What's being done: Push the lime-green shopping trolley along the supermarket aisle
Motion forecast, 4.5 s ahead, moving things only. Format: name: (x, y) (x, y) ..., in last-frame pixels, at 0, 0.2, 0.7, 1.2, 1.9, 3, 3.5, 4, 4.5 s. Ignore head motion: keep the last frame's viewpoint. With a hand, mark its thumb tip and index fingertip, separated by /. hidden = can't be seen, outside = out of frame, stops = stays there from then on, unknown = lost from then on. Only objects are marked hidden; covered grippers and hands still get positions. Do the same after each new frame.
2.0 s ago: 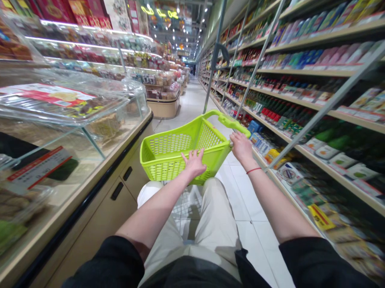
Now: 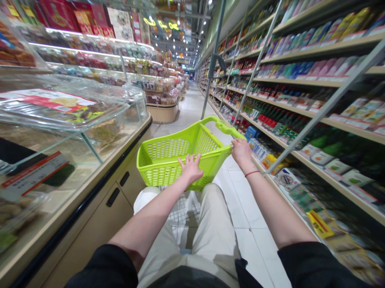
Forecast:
small white wipe: (232, 145) (231, 146) (219, 153) (224, 150) (215, 153) (214, 157) (235, 145) (225, 150) (224, 145)
left hand: (202, 170)/(200, 154) (207, 171)/(204, 152) (210, 168)/(208, 151) (208, 167)/(207, 152) (208, 168)/(207, 153) (212, 166)/(213, 151) (212, 168)/(213, 151) stops
right hand: (234, 146)/(229, 145) (233, 145)/(228, 144) (222, 154)/(216, 147) (226, 150)/(221, 145) (218, 154)/(213, 148) (217, 155)/(211, 149) (239, 146)/(234, 139) (230, 151)/(222, 145) (227, 152)/(222, 142)

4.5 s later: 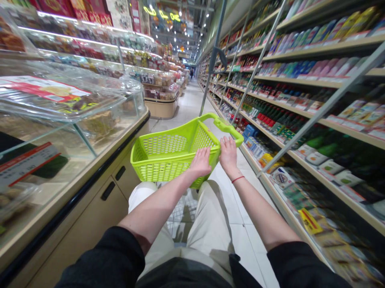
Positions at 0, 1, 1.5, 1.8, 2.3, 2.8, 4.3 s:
small white wipe: (221, 142) (226, 145) (226, 142) (219, 149) (230, 144) (219, 155) (215, 162)
right hand: (224, 150)/(219, 139) (226, 151)/(235, 137) (226, 147)/(236, 135) (222, 154)/(225, 140) (231, 148)/(231, 138) (221, 158)/(218, 152) (215, 164)/(216, 159)

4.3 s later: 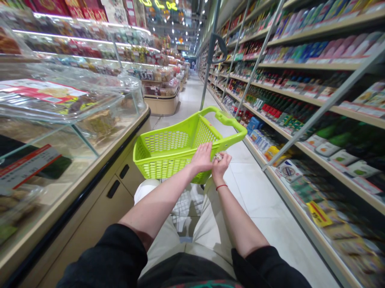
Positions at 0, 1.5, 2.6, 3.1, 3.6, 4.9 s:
small white wipe: (218, 157) (214, 147) (236, 132) (216, 141) (231, 134) (227, 140)
right hand: (218, 160)/(218, 155) (217, 147)/(213, 139) (239, 133)/(237, 124) (218, 143)/(213, 140) (234, 137)/(228, 134) (229, 140)/(223, 136)

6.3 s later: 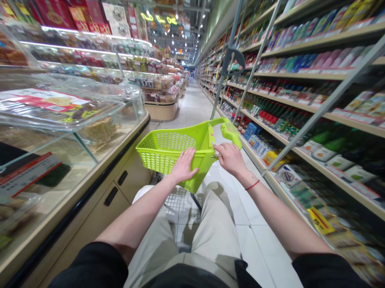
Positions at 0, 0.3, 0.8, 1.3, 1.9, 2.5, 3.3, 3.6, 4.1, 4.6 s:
small white wipe: (217, 153) (222, 151) (226, 148) (216, 150) (175, 150) (216, 146) (173, 143) (152, 141) (176, 143) (169, 141)
left hand: (198, 169)/(196, 150) (190, 166)/(188, 149) (192, 165)/(186, 147) (195, 171)/(183, 147) (169, 160)/(166, 146) (152, 155)/(150, 141) (148, 155)/(148, 140) (148, 156)/(151, 141) (147, 153)/(150, 142) (154, 153)/(160, 144)
right hand: (221, 155)/(214, 148) (225, 153)/(215, 148) (228, 148)/(220, 147) (219, 152)/(213, 151) (181, 161)/(171, 152) (221, 153)/(214, 145) (183, 154)/(170, 149) (155, 155)/(147, 145) (186, 156)/(174, 148) (175, 153)/(165, 146)

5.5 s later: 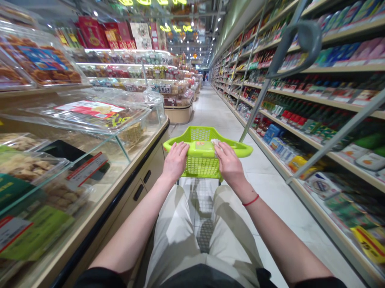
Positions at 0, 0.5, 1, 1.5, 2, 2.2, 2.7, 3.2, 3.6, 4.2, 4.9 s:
small white wipe: (215, 143) (200, 141) (185, 142) (216, 139) (193, 141) (216, 139) (216, 141) (230, 143) (224, 140) (245, 141) (247, 141)
left hand: (183, 155)/(191, 146) (189, 156)/(191, 147) (190, 157)/(191, 148) (190, 157)/(190, 148) (191, 156)/(190, 149) (193, 156)/(191, 149) (206, 159)/(205, 142) (204, 157)/(203, 145) stops
right hand: (220, 156)/(212, 144) (204, 148)/(199, 143) (186, 141)/(186, 143) (217, 137)/(217, 142) (194, 149)/(190, 142) (218, 148)/(214, 142) (217, 146)/(213, 141) (230, 147)/(226, 141) (223, 146)/(220, 140) (244, 146)/(241, 138) (245, 153)/(244, 141)

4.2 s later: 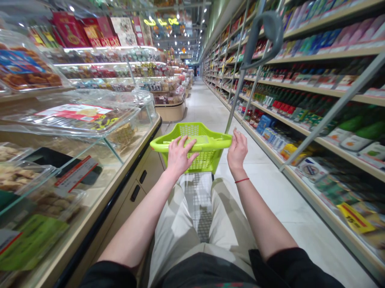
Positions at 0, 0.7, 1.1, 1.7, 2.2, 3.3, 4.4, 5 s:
small white wipe: (235, 133) (236, 133) (231, 134) (203, 143) (227, 138) (203, 138) (207, 142) (215, 138)
left hand: (197, 153)/(195, 141) (197, 154)/(196, 141) (188, 154)/(183, 137) (189, 155)/(189, 140) (192, 155)/(191, 140) stops
right hand: (234, 138)/(231, 130) (236, 145)/(234, 133) (234, 142)/(230, 133) (206, 155)/(198, 146) (228, 150)/(224, 136) (209, 152)/(201, 140) (211, 156)/(203, 146) (219, 148)/(214, 138)

